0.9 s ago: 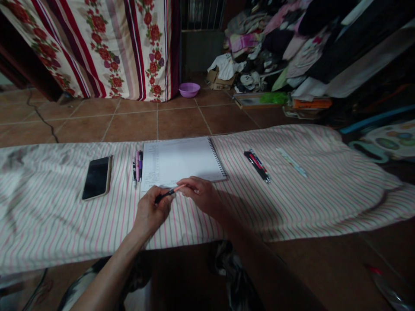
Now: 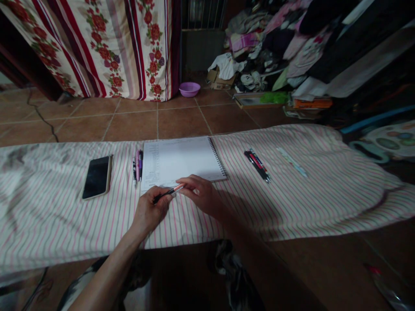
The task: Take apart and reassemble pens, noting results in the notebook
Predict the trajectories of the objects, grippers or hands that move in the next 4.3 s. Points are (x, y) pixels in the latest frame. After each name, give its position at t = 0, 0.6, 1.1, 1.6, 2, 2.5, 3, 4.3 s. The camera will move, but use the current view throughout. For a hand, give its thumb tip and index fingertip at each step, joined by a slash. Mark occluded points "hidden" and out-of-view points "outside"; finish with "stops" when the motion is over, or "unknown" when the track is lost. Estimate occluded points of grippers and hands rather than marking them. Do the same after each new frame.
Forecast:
right hand: (181, 190)/(177, 184) (180, 189)/(179, 190) (180, 189)/(179, 189) (180, 189)/(180, 190) (179, 189)/(181, 192) (182, 188)/(181, 190) (181, 186)/(181, 187) (181, 187)/(179, 187)

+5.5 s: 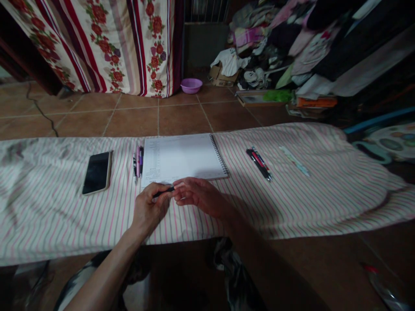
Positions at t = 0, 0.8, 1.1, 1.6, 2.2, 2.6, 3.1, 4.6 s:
black pen with rose-gold top: (171, 189) (170, 188) (171, 188) (172, 187) (187, 176) (182, 178) (168, 180) (165, 179)
left hand: (170, 191)/(169, 191) (171, 191)/(170, 190) (172, 191)/(171, 190) (173, 193)/(173, 189) (168, 188)/(169, 183) (174, 189)/(170, 180) (159, 181)/(161, 178) (158, 178)/(159, 176)
right hand: (184, 180)/(176, 187) (187, 173)/(175, 184) (189, 173)/(176, 184) (182, 180)/(173, 184) (203, 164)/(199, 170) (197, 167)/(193, 172) (186, 173)/(179, 175) (190, 177)/(177, 177)

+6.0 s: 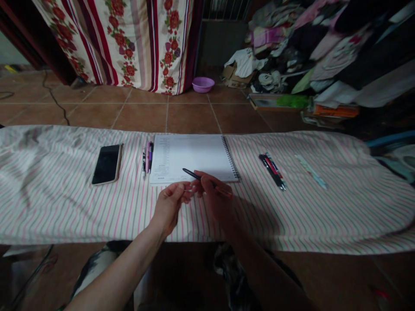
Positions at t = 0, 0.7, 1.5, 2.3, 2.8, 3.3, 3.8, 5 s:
black pen with rose-gold top: (206, 181) (215, 182) (205, 189) (211, 185) (210, 184) (209, 181) (207, 182) (187, 178)
left hand: (186, 184)/(189, 184) (186, 200)/(191, 192) (178, 201)/(186, 192) (178, 200)/(185, 191) (177, 197)/(181, 189) (171, 194)/(175, 185) (171, 194)/(175, 183) (167, 197)/(172, 186)
right hand: (202, 177)/(195, 174) (205, 174)/(202, 176) (189, 180)/(190, 184) (194, 175)/(196, 180) (194, 176)/(196, 184) (192, 172)/(194, 179) (191, 173)/(193, 179) (174, 173)/(176, 180)

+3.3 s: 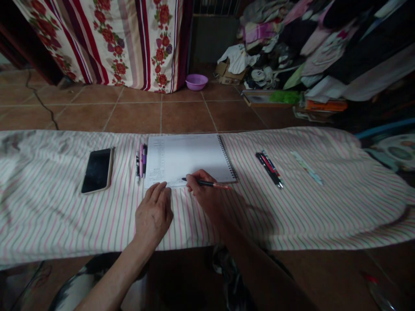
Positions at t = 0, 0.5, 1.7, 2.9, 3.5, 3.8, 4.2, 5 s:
black pen with rose-gold top: (206, 183) (204, 184) (183, 181) (184, 179) (184, 179) (185, 179) (183, 180) (181, 186)
left hand: (168, 199)/(171, 190) (168, 199)/(171, 187) (163, 202)/(168, 190) (161, 204)/(167, 193) (162, 203)/(167, 194) (163, 202)/(167, 195) (162, 203)/(167, 195) (170, 194)/(174, 197)
right hand: (188, 175)/(191, 182) (187, 176)/(189, 182) (169, 177)/(172, 184) (169, 176)/(173, 182) (170, 176)/(172, 183) (171, 177)/(172, 182) (170, 177)/(172, 183) (170, 179)/(170, 173)

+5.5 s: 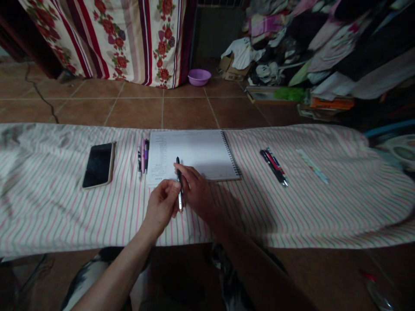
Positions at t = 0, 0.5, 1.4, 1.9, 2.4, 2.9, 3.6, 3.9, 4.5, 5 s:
black pen with rose-gold top: (180, 184) (183, 185) (186, 182) (190, 184) (196, 185) (237, 179) (279, 170) (285, 169) (289, 166) (286, 165)
left hand: (181, 183)/(179, 191) (187, 183)/(184, 189) (188, 181)/(186, 185) (187, 182)/(185, 183) (190, 183)/(190, 185) (193, 187)/(198, 193) (195, 190)/(195, 195) stops
right hand: (184, 177)/(173, 166) (190, 181)/(176, 168) (192, 194)/(179, 180) (185, 208)/(182, 180) (194, 195)/(184, 181) (222, 179)/(215, 176) (278, 162)/(265, 170) (285, 161)/(274, 170) (286, 159)/(285, 164) (281, 158)/(280, 161)

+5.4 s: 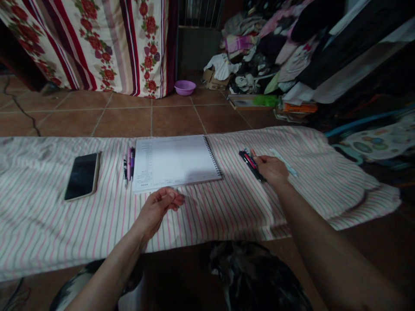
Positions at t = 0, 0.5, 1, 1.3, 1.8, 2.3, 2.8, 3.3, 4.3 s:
black-and-white patterned pen: (125, 171) (125, 171) (125, 171) (125, 171) (125, 171) (125, 171) (123, 173) (127, 178) (136, 196)
left hand: (177, 192)/(178, 197) (177, 192)/(177, 197) (176, 192)/(177, 198) (175, 193)/(175, 199) (164, 194)/(165, 199) (126, 184)/(124, 181) (125, 184)/(122, 182) (127, 188)/(128, 188) (161, 196)/(159, 192)
right hand: (254, 158)/(256, 161) (255, 160)/(256, 159) (255, 160)/(256, 160) (247, 158)/(248, 155) (188, 174)/(184, 170) (152, 212)/(152, 216) (151, 212)/(150, 216) (151, 208)/(149, 212) (163, 192)/(162, 193)

